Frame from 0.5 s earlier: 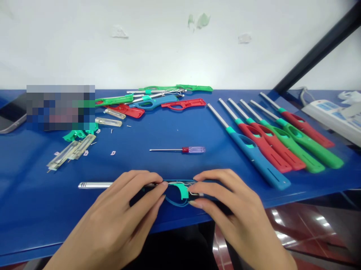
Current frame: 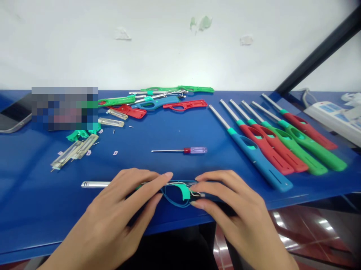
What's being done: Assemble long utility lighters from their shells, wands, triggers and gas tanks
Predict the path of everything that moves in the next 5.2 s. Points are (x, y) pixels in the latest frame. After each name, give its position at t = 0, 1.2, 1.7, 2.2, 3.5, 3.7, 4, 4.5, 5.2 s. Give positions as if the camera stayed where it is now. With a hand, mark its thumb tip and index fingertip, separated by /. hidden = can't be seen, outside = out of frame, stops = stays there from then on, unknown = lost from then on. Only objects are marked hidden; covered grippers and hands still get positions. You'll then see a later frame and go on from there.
blue lighter body with metal wand and green trigger: (178, 190) hidden (142, 189) stops
clear gas tank: (111, 122) (111, 122) hidden hidden (109, 124) (110, 124) (117, 118) (155, 146) (187, 145)
screwdriver with purple and red handle: (183, 151) (183, 151) (183, 151) (182, 151) (182, 148) (154, 141) stops
left hand: (154, 192)/(170, 175) (84, 112)/(105, 118) (130, 123)/(131, 114) (131, 127)/(131, 122) (110, 119)/(109, 113) (108, 127)/(106, 122) (113, 123)/(120, 120) (131, 146)/(141, 130) (118, 147)/(118, 152)

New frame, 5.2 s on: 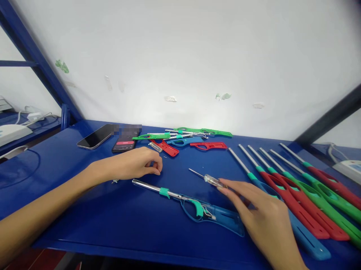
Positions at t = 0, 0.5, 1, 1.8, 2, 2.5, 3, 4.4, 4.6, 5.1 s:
blue lighter body with metal wand and green trigger: (192, 205) (192, 205) (192, 205) (192, 205) (192, 205) (192, 205) (192, 205) (192, 205) (192, 205) (205, 209)
clear gas tank: (214, 181) (214, 184) (213, 185) (209, 194) (208, 196) (207, 200) (206, 205) (209, 201) (226, 194) (235, 202)
small white valve lever: (159, 173) (162, 171) (169, 176) (186, 187) (192, 190) (191, 197) (191, 203) (195, 196) (218, 188) (226, 193)
left hand: (160, 171)/(158, 176) (161, 172)/(162, 172) (169, 168)/(167, 172) (191, 188)/(191, 192) (190, 187)/(194, 191) (193, 191)/(182, 192) (190, 192)/(166, 197) (185, 187)/(168, 200) (187, 183)/(190, 185) (211, 198)/(202, 203)
right hand: (225, 190)/(220, 183) (223, 190)/(220, 186) (223, 191)/(220, 184) (216, 199)/(210, 193) (216, 201)/(210, 195) (217, 204)/(207, 190) (213, 206)/(207, 206) (219, 205)/(210, 200) (238, 201)/(222, 188) (249, 205)/(252, 231)

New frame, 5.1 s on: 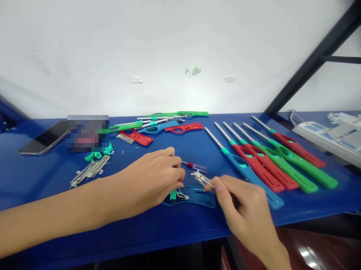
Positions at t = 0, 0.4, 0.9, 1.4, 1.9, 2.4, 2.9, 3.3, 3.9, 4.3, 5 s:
blue lighter body with metal wand and green trigger: (172, 195) (183, 196) (187, 193) (178, 193) (176, 194) (174, 195) (174, 195) (174, 196) stops
clear gas tank: (204, 180) (202, 183) (203, 183) (199, 187) (199, 187) (198, 189) (198, 188) (198, 189) stops
small white valve lever: (196, 174) (194, 177) (194, 178) (187, 182) (188, 183) (187, 186) (187, 184) (187, 185) stops
left hand: (182, 182)/(174, 188) (172, 184)/(173, 194) (180, 180)/(179, 186) (178, 179)/(184, 183) (180, 180)/(185, 184) (180, 182)/(186, 187) (180, 182)/(185, 186) (181, 182)/(185, 186) (180, 185)/(185, 189) stops
right hand: (215, 181)/(219, 203) (211, 181)/(219, 203) (211, 180)/(219, 202) (206, 181)/(214, 203) (206, 181)/(215, 204) (204, 183)/(217, 205) stops

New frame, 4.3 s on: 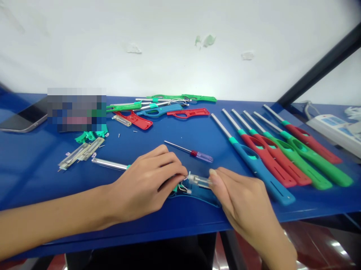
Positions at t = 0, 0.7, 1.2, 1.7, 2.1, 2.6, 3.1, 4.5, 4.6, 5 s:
clear gas tank: (201, 181) (202, 183) (203, 186) (205, 191) (205, 189) (205, 189) stops
small white valve lever: (189, 176) (190, 178) (190, 180) (191, 186) hidden hidden hidden hidden hidden hidden
left hand: (183, 174)/(187, 178) (183, 176)/(187, 179) (183, 179)/(189, 181) (186, 202)/(196, 181) (187, 197)/(193, 187) (189, 197)/(194, 184) (188, 194)/(194, 183) (188, 197)/(187, 192) (188, 196)/(187, 193) (188, 197)/(185, 197)
right hand: (210, 176)/(219, 198) (210, 176)/(220, 199) (212, 176)/(224, 202) (212, 177)/(231, 207) (210, 176)/(234, 205) (211, 175)/(236, 201) (208, 175)/(239, 200) stops

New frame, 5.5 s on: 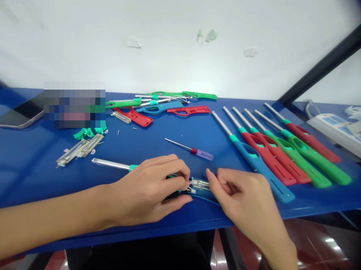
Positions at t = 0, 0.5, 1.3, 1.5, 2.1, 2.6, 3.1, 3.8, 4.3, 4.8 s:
blue lighter body with metal wand and green trigger: (178, 191) (177, 188) (179, 188) (179, 188) (178, 188) (178, 181) (167, 177) stops
blue shell half: (162, 107) (162, 107) (162, 107) (162, 107) (162, 107) (162, 107) (162, 107) (162, 107) (163, 105) (158, 74)
left hand: (189, 193)/(184, 196) (187, 193)/(187, 190) (186, 190)/(191, 190) (186, 191)/(193, 186) (187, 191)/(186, 194) (187, 189)/(183, 190) (147, 127)/(155, 124) (152, 118)/(153, 108) (156, 111)/(156, 104) (152, 81)/(153, 87)
right hand: (209, 173)/(238, 195) (209, 172)/(234, 195) (201, 178)/(209, 185) (200, 179)/(207, 184) (200, 178)/(206, 183) (203, 171)/(205, 175) (219, 163)/(218, 164) (205, 170)/(200, 164) (206, 171)/(202, 166) (207, 169)/(203, 167)

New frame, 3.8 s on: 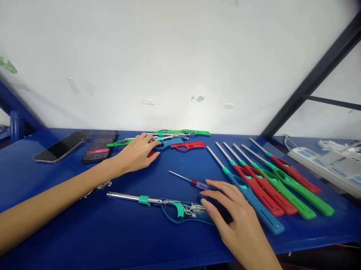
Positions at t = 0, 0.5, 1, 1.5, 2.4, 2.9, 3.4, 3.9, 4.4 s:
blue shell half: (168, 143) (169, 143) (168, 125) (182, 156) (194, 210) stops
left hand: (160, 153)/(160, 145) (163, 147)/(163, 141) (163, 130)/(162, 131) (168, 167)/(164, 170) (165, 206)/(180, 199) (164, 208)/(175, 204) (162, 204)/(172, 206) (163, 204)/(175, 204) (161, 203)/(173, 206)
right hand: (205, 201)/(201, 195) (206, 201)/(202, 197) (206, 200)/(203, 198) (221, 195)/(217, 183) (215, 218)/(214, 206) (212, 219)/(211, 205) stops

